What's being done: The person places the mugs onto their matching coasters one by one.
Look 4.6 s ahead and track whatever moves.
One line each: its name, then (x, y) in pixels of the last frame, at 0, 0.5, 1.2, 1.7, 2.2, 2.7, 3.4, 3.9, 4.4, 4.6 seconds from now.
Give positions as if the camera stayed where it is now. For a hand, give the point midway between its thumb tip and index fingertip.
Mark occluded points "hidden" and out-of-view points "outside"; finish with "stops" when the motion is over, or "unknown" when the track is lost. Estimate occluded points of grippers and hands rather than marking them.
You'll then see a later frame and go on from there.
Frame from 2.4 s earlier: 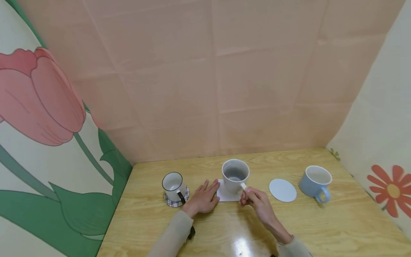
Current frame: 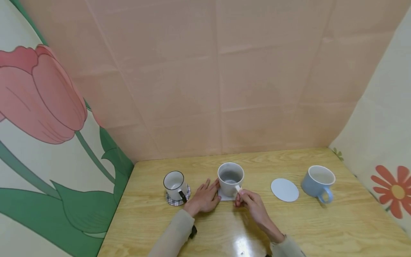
left hand: (229, 189) (228, 189) (228, 189) (227, 191) (224, 184) (223, 175) (232, 174) (237, 175) (249, 173) (254, 173)
right hand: (246, 196) (244, 197) (244, 198) (244, 197) (245, 196) (249, 197) (261, 197) (272, 195) (282, 191) (288, 190)

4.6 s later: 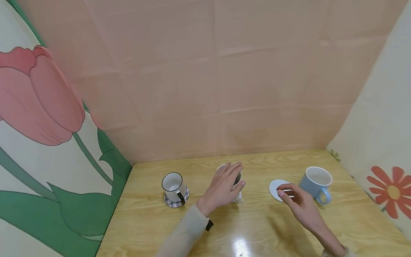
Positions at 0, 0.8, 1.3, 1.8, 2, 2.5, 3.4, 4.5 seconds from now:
left hand: (252, 174) (269, 173) (279, 177) (284, 184) (284, 185) (286, 190) (286, 194) (284, 190)
right hand: (286, 191) (305, 186) (320, 185) (336, 186) (338, 187) (339, 189) (340, 194) (334, 193)

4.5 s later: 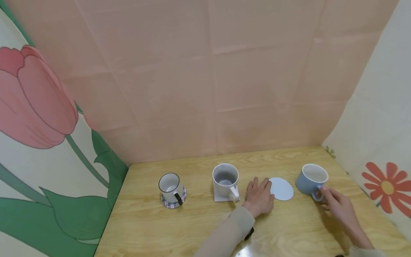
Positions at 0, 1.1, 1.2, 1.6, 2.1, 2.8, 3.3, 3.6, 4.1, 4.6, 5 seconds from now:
light blue mug: (312, 180) (312, 179) (312, 179) (313, 178) (313, 177) (317, 175) (318, 174) (318, 174) (313, 174) (308, 175) (304, 176)

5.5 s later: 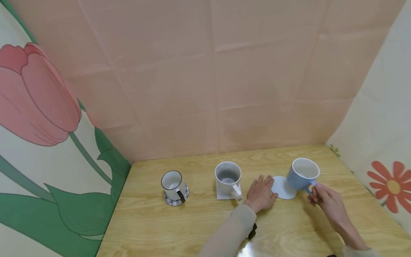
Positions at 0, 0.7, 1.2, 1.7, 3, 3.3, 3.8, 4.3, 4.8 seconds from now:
light blue mug: (302, 175) (296, 176) (292, 177) (290, 177) (287, 179) stops
right hand: (323, 191) (316, 191) (312, 191) (309, 193) (306, 193) stops

